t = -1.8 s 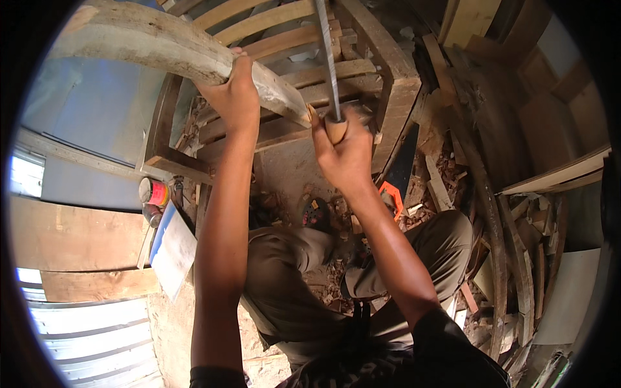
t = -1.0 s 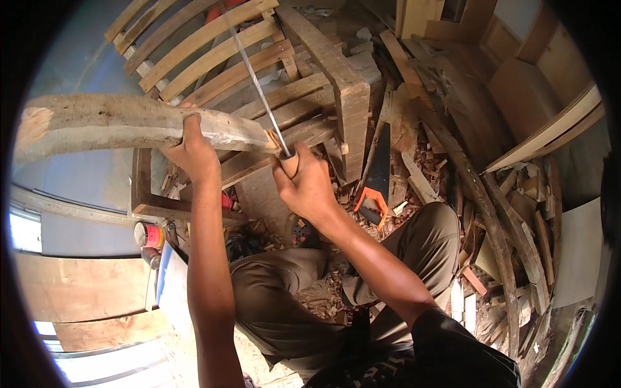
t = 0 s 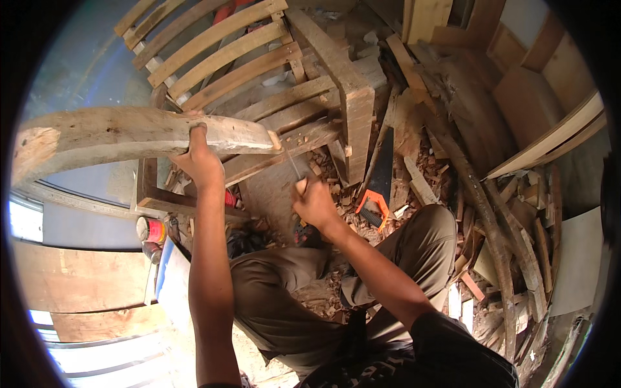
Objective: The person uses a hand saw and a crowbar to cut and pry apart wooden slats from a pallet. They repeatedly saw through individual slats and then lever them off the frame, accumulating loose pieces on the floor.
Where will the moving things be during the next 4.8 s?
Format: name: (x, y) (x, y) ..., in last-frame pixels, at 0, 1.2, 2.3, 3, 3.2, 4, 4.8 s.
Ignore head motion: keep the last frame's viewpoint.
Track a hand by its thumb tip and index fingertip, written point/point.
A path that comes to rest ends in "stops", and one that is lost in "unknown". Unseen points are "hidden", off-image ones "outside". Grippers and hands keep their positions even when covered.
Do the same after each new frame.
notched wooden slat: (173, 134) (207, 120) (220, 121) (222, 125) (221, 125) (213, 129) (212, 127)
machete with wooden handle: (291, 162) (343, 164) (368, 97) (351, 81) (344, 86) (329, 89) (315, 101)
left hand: (198, 127)/(193, 114) (170, 131)/(175, 122) (238, 71)/(230, 93) (238, 76)/(238, 102) (237, 78)/(240, 104) (233, 77)/(236, 103) (231, 77)/(234, 106)
right hand: (293, 190)/(302, 189) (339, 216)/(339, 230) (381, 126)/(369, 134) (361, 94)/(354, 110) (357, 97)/(352, 114) (339, 116)/(337, 134) (329, 132)/(324, 144)

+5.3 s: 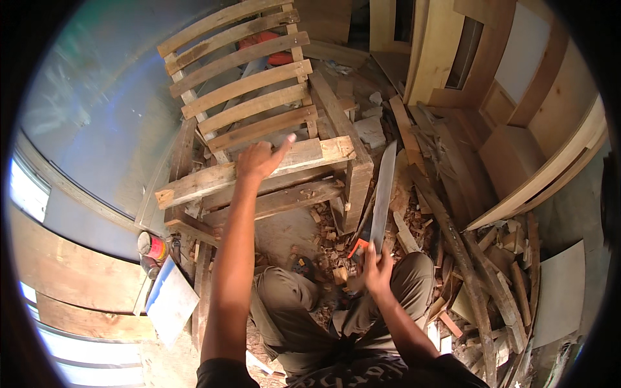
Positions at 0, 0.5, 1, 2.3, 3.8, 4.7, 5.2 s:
notched wooden slat: (252, 167) (254, 171) (227, 239) (290, 293) (292, 296) (285, 299) (293, 296)
machete with wooden handle: (381, 209) (379, 251) (362, 256) (267, 281) (283, 305) (270, 283) (279, 299)
left hand: (292, 141)/(270, 155) (272, 187)/(259, 143) (237, 271)/(214, 223) (267, 305)/(263, 292) (271, 312)/(267, 303) (268, 313)/(261, 303) (274, 316)/(267, 304)
right hand: (370, 244)/(366, 248) (373, 283)/(373, 285) (358, 290)/(362, 288) (304, 336)/(306, 324) (314, 340)/(317, 330) (307, 340)/(312, 331) (317, 335)/(318, 323)

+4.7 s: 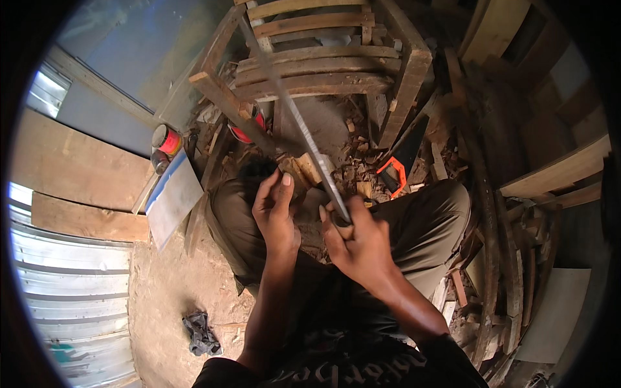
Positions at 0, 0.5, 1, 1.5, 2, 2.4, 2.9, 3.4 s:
notched wooden slat: (312, 168) (323, 167) (319, 169) (313, 182) (316, 183) (320, 185) (316, 187) (313, 187)
machete with wooden handle: (303, 131) (304, 169) (303, 178) (280, 204) (257, 192) (300, 216) (293, 229) (313, 216)
left hand: (285, 179)/(280, 169) (293, 184)/(286, 173) (280, 187)/(277, 178) (269, 212)/(267, 202) (276, 220)/(270, 209) (278, 220)/(274, 209) (285, 228)/(277, 212) (270, 221)/(270, 211)
right hand: (327, 225)/(337, 213) (337, 231)/(343, 213) (331, 232)/(340, 221) (326, 258)/(329, 232) (319, 256)/(323, 233) (329, 257)/(332, 236) (321, 253)/(324, 235) (334, 251)/(337, 235)

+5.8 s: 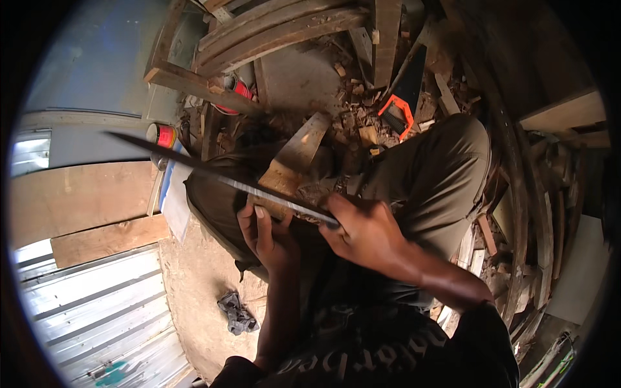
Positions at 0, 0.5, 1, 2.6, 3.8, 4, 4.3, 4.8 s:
machete with wooden handle: (247, 186) (310, 194) (232, 223) (268, 197) (261, 193) (283, 191) (286, 194) (241, 233)
left hand: (256, 213)/(254, 202) (255, 207)/(251, 193) (275, 210)/(260, 197) (264, 215)/(258, 205) (256, 212)/(253, 203) (265, 212)/(257, 202) (267, 213)/(259, 201) (276, 216)/(269, 207)
right hand: (329, 229)/(328, 206) (339, 222)/(335, 207) (324, 237)/(318, 216) (333, 229)/(324, 208) (332, 213)/(316, 194) (335, 218)/(328, 203) (341, 215)/(334, 199) (341, 222)/(328, 201)

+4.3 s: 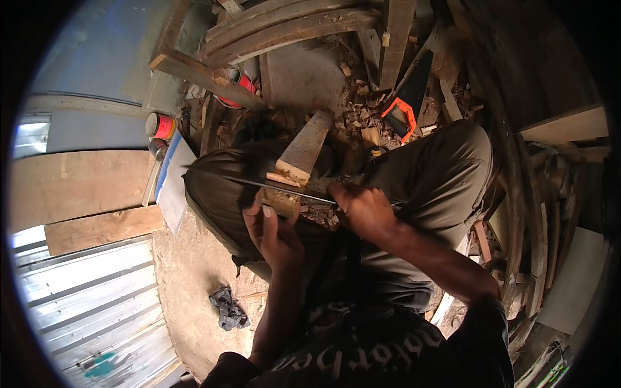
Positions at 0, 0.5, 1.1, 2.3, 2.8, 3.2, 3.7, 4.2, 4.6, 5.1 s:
notched wooden slat: (303, 151) (308, 153) (292, 149) (301, 45) (318, 50) (271, 28) outside outside outside outside
machete with wooden handle: (286, 191) (239, 228) (292, 109) (359, 125) (376, 132) (362, 150) stops
left hand: (269, 210)/(260, 197) (278, 213)/(270, 203) (258, 188)/(252, 177) (275, 15)/(265, 9) (321, 27)/(318, 28) outside unknown
right hand: (342, 215)/(336, 199) (341, 221)/(330, 200) (321, 174)/(332, 153) (366, 146)/(360, 138) (378, 150)/(385, 141) (382, 89)/(392, 80) (253, 10)/outside unknown

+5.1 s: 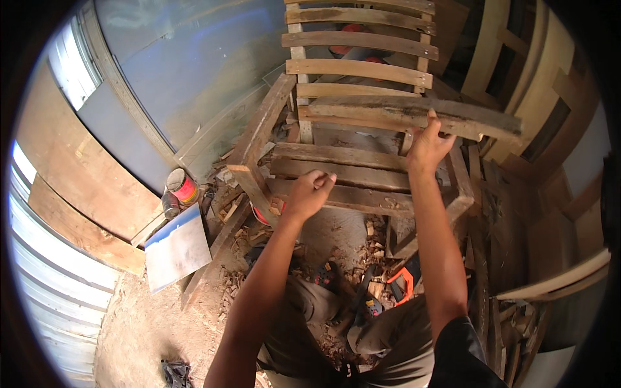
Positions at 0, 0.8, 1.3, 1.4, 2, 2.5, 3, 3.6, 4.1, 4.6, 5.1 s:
notched wooden slat: (412, 114) (355, 143) (364, 140) (355, 143) (363, 147) stops
left hand: (336, 176)/(331, 180) (335, 168)/(328, 169) (363, 140)/(355, 131) (373, 150)/(367, 133) (384, 156)/(378, 139) (390, 154)/(378, 140) (393, 153)/(377, 140) (393, 150)/(376, 140) (391, 148)/(373, 144) (391, 150)/(373, 144) (399, 158)/(377, 140)
right hand: (433, 113)/(444, 113) (387, 140)/(381, 143) (393, 150)/(387, 149) (435, 155)/(429, 153) (455, 157)/(458, 159) (467, 165)/(466, 167) (445, 163)/(446, 163) (431, 156)/(437, 161) (432, 155)/(438, 166) (432, 152)/(441, 168) (439, 156)/(439, 170)

